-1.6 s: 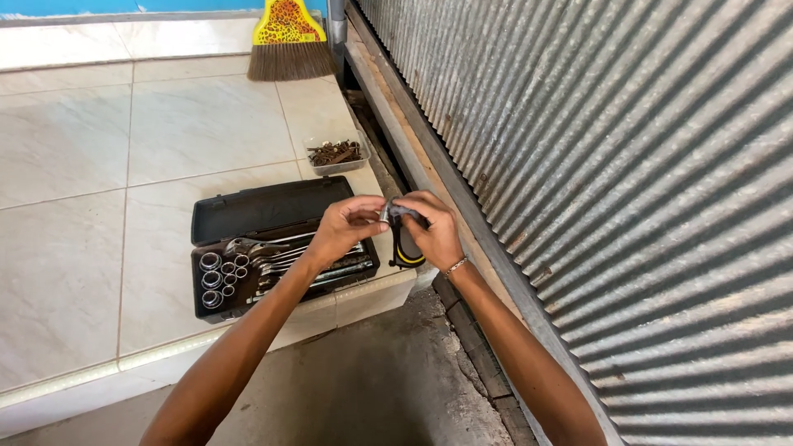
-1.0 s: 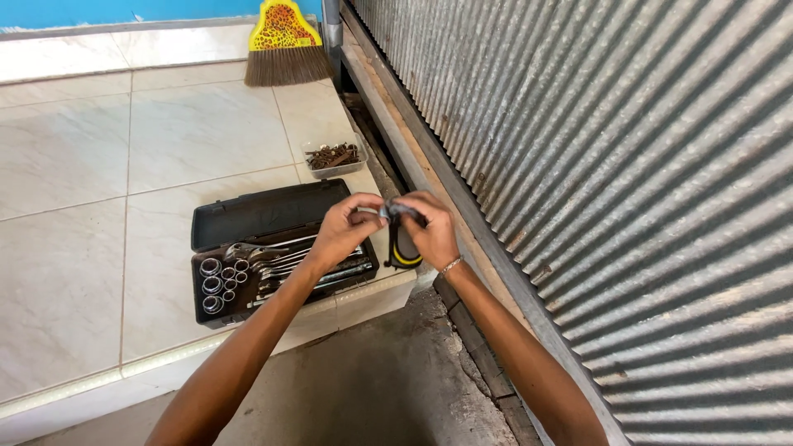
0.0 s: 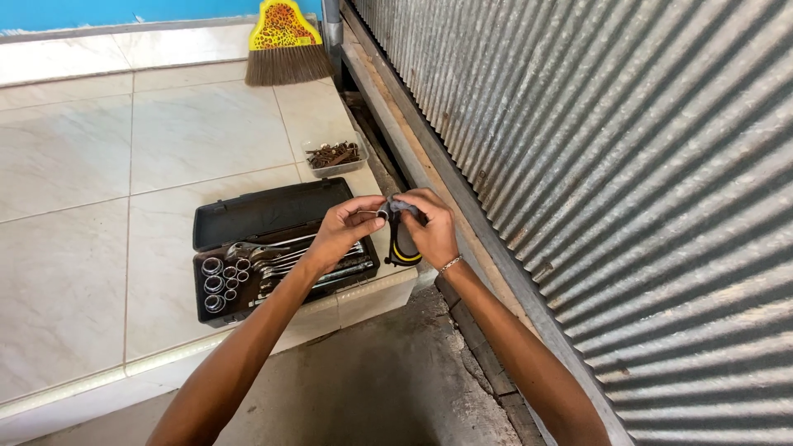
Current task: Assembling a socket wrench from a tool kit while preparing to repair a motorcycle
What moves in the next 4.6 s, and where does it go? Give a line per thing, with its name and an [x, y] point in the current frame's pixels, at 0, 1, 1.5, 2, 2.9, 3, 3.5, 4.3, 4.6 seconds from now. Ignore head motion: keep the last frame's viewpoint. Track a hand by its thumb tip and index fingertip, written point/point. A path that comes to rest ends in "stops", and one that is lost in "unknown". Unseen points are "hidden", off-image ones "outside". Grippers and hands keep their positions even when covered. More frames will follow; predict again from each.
short chrome socket: [383, 214] [380, 215] [376, 203] [369, 203] [367, 221] [366, 218] [357, 224] [356, 211] [359, 213]
grey and yellow cloth: [403, 238] [405, 225] [389, 228] [383, 237] [388, 242] [386, 241] [387, 250] [388, 239] [378, 240]
left hand: [381, 223]/[384, 200] [380, 220]/[380, 204] [376, 214]/[373, 206] [367, 213]/[370, 196] [363, 234]/[367, 213] [363, 232]/[366, 208] [358, 234]/[363, 214] [353, 217]/[353, 199] [361, 224]/[361, 208]
right hand: [403, 213]/[396, 197] [403, 208]/[395, 191] [391, 210]/[383, 194] [387, 211]/[383, 196] [382, 217]/[375, 200] [383, 213]/[377, 199] [374, 229]/[367, 215] [385, 225]/[379, 210] [376, 215]/[370, 199]

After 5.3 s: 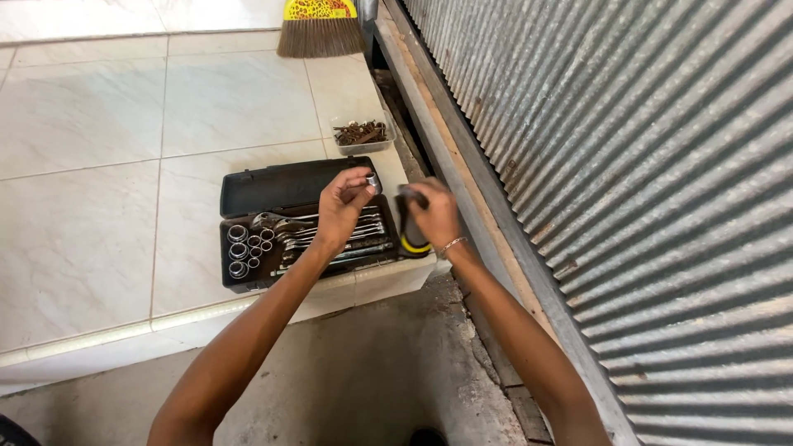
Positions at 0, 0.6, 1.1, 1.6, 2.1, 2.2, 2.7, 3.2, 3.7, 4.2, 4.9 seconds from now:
short chrome socket: [372, 181] [367, 196] [345, 192] [316, 183] [308, 182] [306, 182] [304, 183] [300, 195] [296, 203] hidden hidden
grey and yellow cloth: [413, 228] [436, 244] [446, 217] stops
left hand: [372, 189]/[370, 172] [369, 207]/[364, 193] [340, 200]/[338, 185] [304, 194]/[302, 181] [299, 196]/[296, 182] [298, 198]/[294, 183] [296, 186]/[293, 172] [294, 208]/[292, 192] [293, 224]/[298, 210] [303, 221]/[305, 213] [295, 226]/[300, 214]
right hand: [408, 205]/[400, 191] [419, 207]/[417, 192] [351, 203]/[349, 189] [328, 189]/[324, 173] [322, 186]/[313, 172] [320, 185]/[311, 170] [317, 193]/[309, 177] [311, 197]/[306, 184] [308, 216]/[306, 209] [316, 218]/[313, 215] [311, 219]/[306, 213]

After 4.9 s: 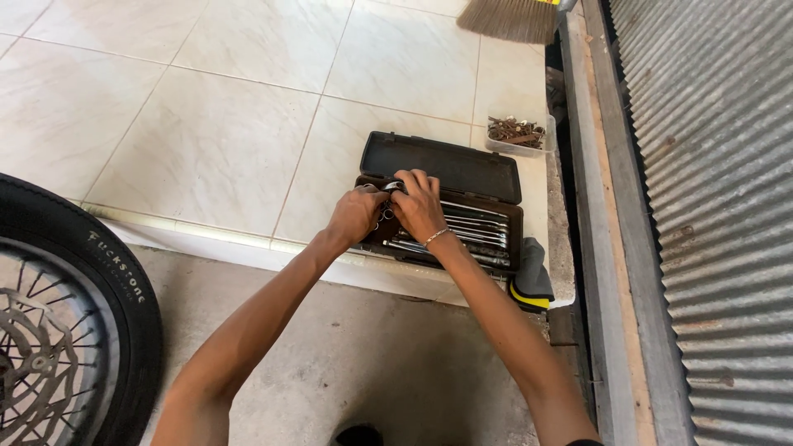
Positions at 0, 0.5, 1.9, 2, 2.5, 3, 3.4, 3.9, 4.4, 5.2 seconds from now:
left hand: [378, 206]/[387, 197] [373, 211]/[382, 199] [365, 205]/[375, 196] [363, 201]/[376, 194] [363, 203]/[374, 198] [370, 204]/[376, 195] [374, 206]/[377, 193] [363, 204]/[371, 193] [365, 205]/[373, 190] [398, 208]/[401, 193]
right hand: [395, 206]/[393, 199] [403, 207]/[396, 200] [389, 200]/[383, 194] [391, 200]/[385, 194] [387, 203]/[384, 199] [392, 205]/[389, 196] [387, 208]/[387, 197] [387, 210]/[392, 196] [390, 208]/[388, 196] [419, 207]/[416, 201]

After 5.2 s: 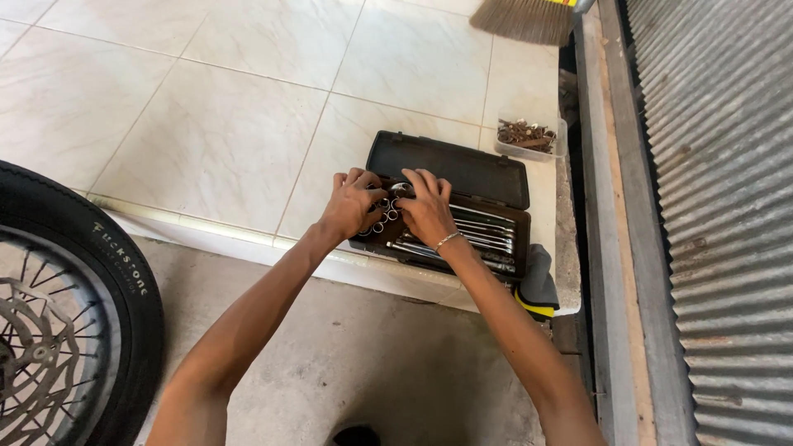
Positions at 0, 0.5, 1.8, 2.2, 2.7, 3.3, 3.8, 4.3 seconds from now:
left hand: [381, 213]/[385, 197] [383, 210]/[389, 197] [360, 201]/[361, 152] [281, 256]/[262, 167] outside outside outside outside
right hand: [403, 212]/[399, 206] [405, 213]/[402, 210] [456, 196]/[453, 186] [415, 252]/[424, 216] outside [163, 58]/outside outside outside

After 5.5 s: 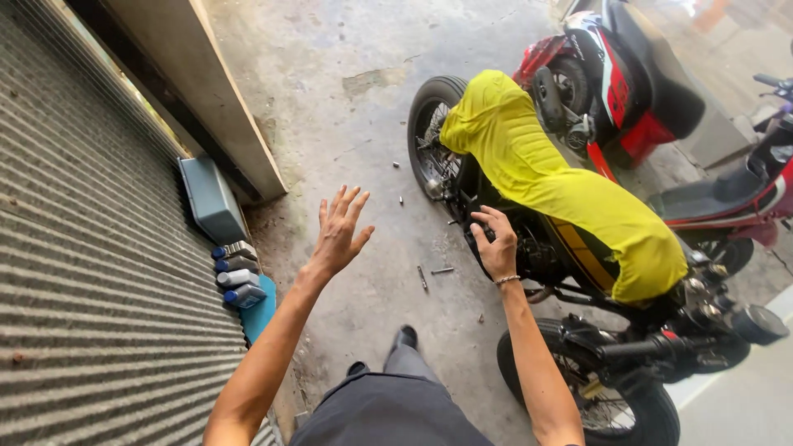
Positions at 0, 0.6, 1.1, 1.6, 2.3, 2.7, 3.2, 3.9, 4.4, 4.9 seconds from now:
left hand: [371, 230]/[365, 194] [350, 115]/[346, 82] [357, 53]/[357, 23] [359, 11]/outside outside outside outside outside [445, 8]/[463, 5] [418, 81]/[429, 85]
right hand: [475, 224]/[476, 212] [442, 109]/[439, 100] [435, 63]/[436, 57] [435, 36]/[432, 37] [469, 25]/[474, 26] [504, 20]/[515, 18] [510, 26]/[522, 28] [444, 22]/[450, 24] [412, 37]/[416, 38] [403, 100]/[408, 100]

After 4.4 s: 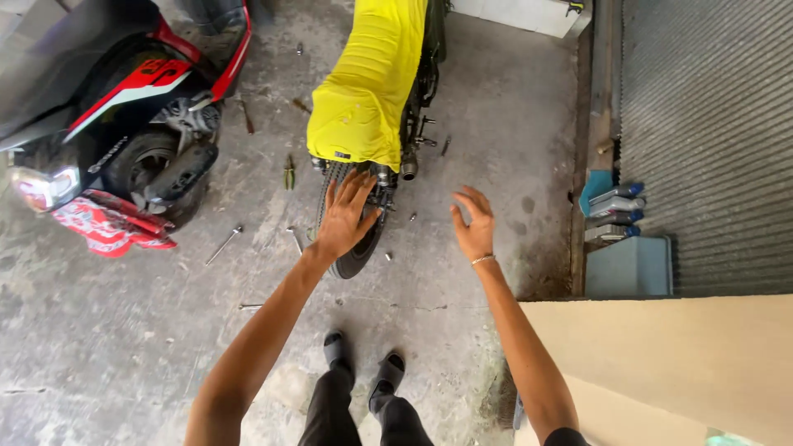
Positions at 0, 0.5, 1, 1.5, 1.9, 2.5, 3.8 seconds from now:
chrome socket: [389, 256] [389, 256] [389, 256] [389, 256] [410, 251] [411, 252] [411, 265]
left hand: [378, 212]/[372, 176] [406, 231]/[408, 207] [412, 256]/[414, 244] [406, 261]/[407, 249] [407, 255]/[409, 249] [411, 254]/[411, 247] [417, 246]/[419, 239]
right hand: [454, 204]/[457, 193] [438, 224]/[437, 216] [426, 236]/[425, 233] [413, 254]/[413, 250] [411, 256]/[413, 254] [411, 258]/[414, 250] [423, 245]/[424, 237]

